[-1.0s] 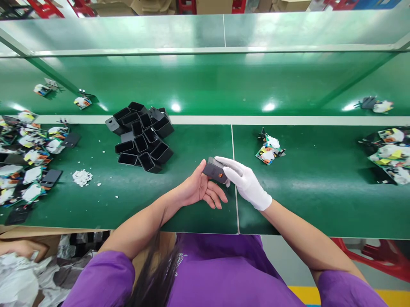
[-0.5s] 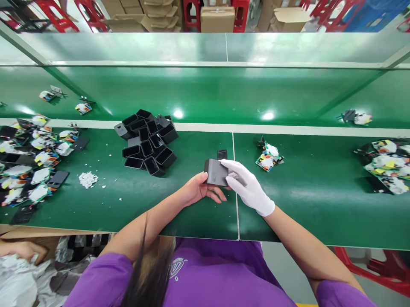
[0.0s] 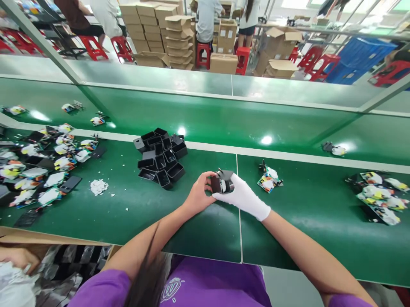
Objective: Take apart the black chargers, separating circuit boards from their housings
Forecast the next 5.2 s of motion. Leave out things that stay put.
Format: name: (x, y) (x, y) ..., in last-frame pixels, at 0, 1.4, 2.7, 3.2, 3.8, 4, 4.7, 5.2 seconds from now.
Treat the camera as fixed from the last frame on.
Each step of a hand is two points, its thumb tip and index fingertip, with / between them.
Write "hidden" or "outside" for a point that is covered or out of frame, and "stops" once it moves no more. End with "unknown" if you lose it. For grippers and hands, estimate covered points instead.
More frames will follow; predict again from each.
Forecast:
black charger with open lid: (221, 182) (161, 124) stops
circuit board with black lid: (338, 150) (338, 150) (278, 143) (280, 146) (258, 191) (253, 189) (246, 188) (245, 194)
black charger housing: (175, 171) (175, 171) (175, 171) (189, 176) (209, 184) (217, 189) (218, 197) (221, 207)
left hand: (220, 194)/(215, 175) (219, 187)/(220, 184) (216, 185)/(218, 178) (192, 167)/(189, 159) (210, 189)/(208, 180) (219, 195)/(215, 185) (219, 202)/(211, 193) (224, 205)/(228, 202)
right hand: (213, 191)/(215, 173) (265, 176)/(268, 165) (270, 140)/(274, 139) (288, 134)/(276, 143) (262, 171)/(241, 176) (256, 170)/(238, 175) (250, 186)/(241, 181) (246, 209)/(236, 187)

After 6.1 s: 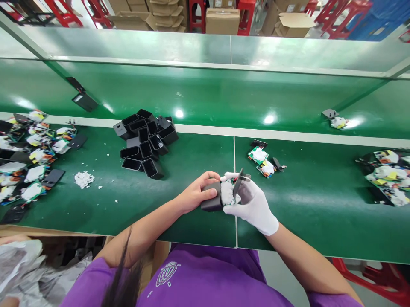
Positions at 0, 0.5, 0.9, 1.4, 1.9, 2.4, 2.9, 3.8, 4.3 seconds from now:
circuit board with black lid: (228, 192) (227, 187) (229, 191) (228, 194) (226, 196) (225, 197) (241, 190) (227, 195) (227, 196)
black charger housing: (212, 197) (214, 191) (215, 192) (212, 193) (213, 194) (213, 194) (220, 191) (214, 194) (213, 195)
left hand: (217, 192)/(220, 182) (224, 209)/(222, 179) (225, 211)/(222, 180) (225, 209)/(222, 180) (221, 206)/(222, 181) (221, 207)/(222, 181) (226, 210)/(221, 179) (221, 207)/(221, 181) (222, 208)/(223, 181)
right hand: (219, 208)/(224, 176) (219, 198)/(222, 172) (219, 206)/(226, 178) (219, 212)/(226, 181) (218, 210)/(223, 183) (219, 211)/(222, 185) (231, 205)/(237, 173) (218, 211)/(221, 181) (219, 212)/(222, 182)

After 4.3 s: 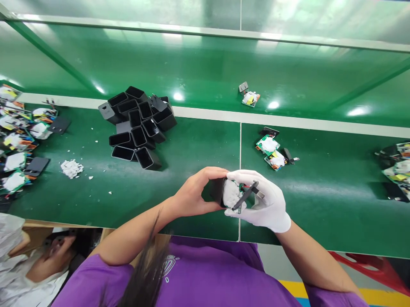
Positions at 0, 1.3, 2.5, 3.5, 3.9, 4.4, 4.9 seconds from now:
circuit board with black lid: (233, 194) (232, 192) (225, 187) (223, 180) (203, 155) (203, 138) (196, 144)
black charger housing: (217, 192) (219, 190) (220, 186) (221, 181) (199, 154) (202, 139) (194, 145)
circuit board with plug lid: (250, 99) (250, 99) (250, 99) (250, 99) (250, 99) (120, 86) (121, 51)
left hand: (226, 204)/(228, 177) (221, 197)/(226, 175) (222, 186)/(228, 174) (221, 182)/(226, 168) (199, 145)/(199, 145) (202, 134)/(201, 137) (194, 141)/(193, 139)
right hand: (223, 209)/(228, 178) (223, 200)/(228, 178) (212, 201)/(216, 160) (215, 188)/(214, 163) (216, 140)/(215, 128) (122, 93)/(123, 90) (120, 68)/(125, 68)

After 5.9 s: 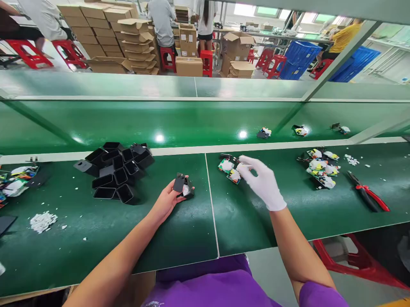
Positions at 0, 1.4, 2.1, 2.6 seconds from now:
circuit board with black lid: (185, 188) (198, 200) (199, 197) (189, 195)
black charger housing: (183, 187) (195, 199) (196, 197) (190, 195)
circuit board with plug lid: (247, 169) (238, 167) stops
left hand: (185, 185)/(187, 178) (194, 210)/(198, 190) (193, 207)/(197, 186) (194, 207)/(197, 187)
right hand: (238, 168)/(235, 159) (189, 206)/(187, 188) (189, 202)/(188, 181) (190, 207)/(187, 178)

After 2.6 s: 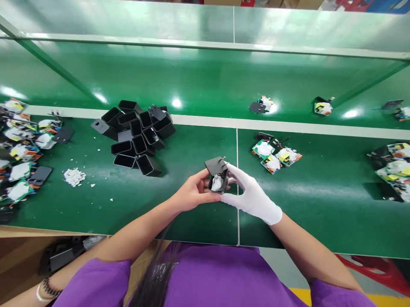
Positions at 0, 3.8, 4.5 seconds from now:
circuit board with black lid: (217, 180) hidden (75, 66)
black charger housing: (218, 181) hidden (93, 79)
circuit board with plug lid: (323, 107) hidden (204, 103)
left hand: (224, 198)/(226, 171) (186, 144)/(191, 141) (193, 147)/(196, 143)

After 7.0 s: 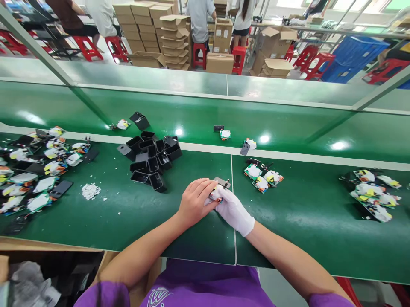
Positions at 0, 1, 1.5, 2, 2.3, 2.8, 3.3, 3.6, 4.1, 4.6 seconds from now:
circuit board with plug lid: (217, 193) (194, 170) (195, 171) (205, 181) (213, 193) (223, 191) (225, 189) (222, 193) (232, 191) (226, 195)
pair of circuit boards with black lids: (236, 140) (205, 132) (212, 146) (237, 160) (244, 163) stops
black charger housing: (156, 182) (156, 182) (156, 182) (156, 182) (156, 182) (156, 182) (155, 182) (167, 194) (209, 191) (208, 185)
left hand: (218, 196)/(218, 185) (195, 167)/(196, 168) (195, 168)/(196, 169) (210, 187)/(207, 176) (216, 202)/(213, 187) (212, 195)/(210, 176) (160, 187)/(153, 176) (169, 199)/(164, 186) (212, 201)/(207, 183) (214, 197)/(211, 180)
right hand: (216, 187)/(211, 190) (204, 131)/(208, 128) (207, 147)/(210, 145) (235, 165)/(232, 154) (224, 191)/(216, 174) (229, 188)/(222, 181) (228, 187)/(223, 178) (225, 197)/(218, 181) (238, 193)/(224, 178) (231, 196)/(221, 182)

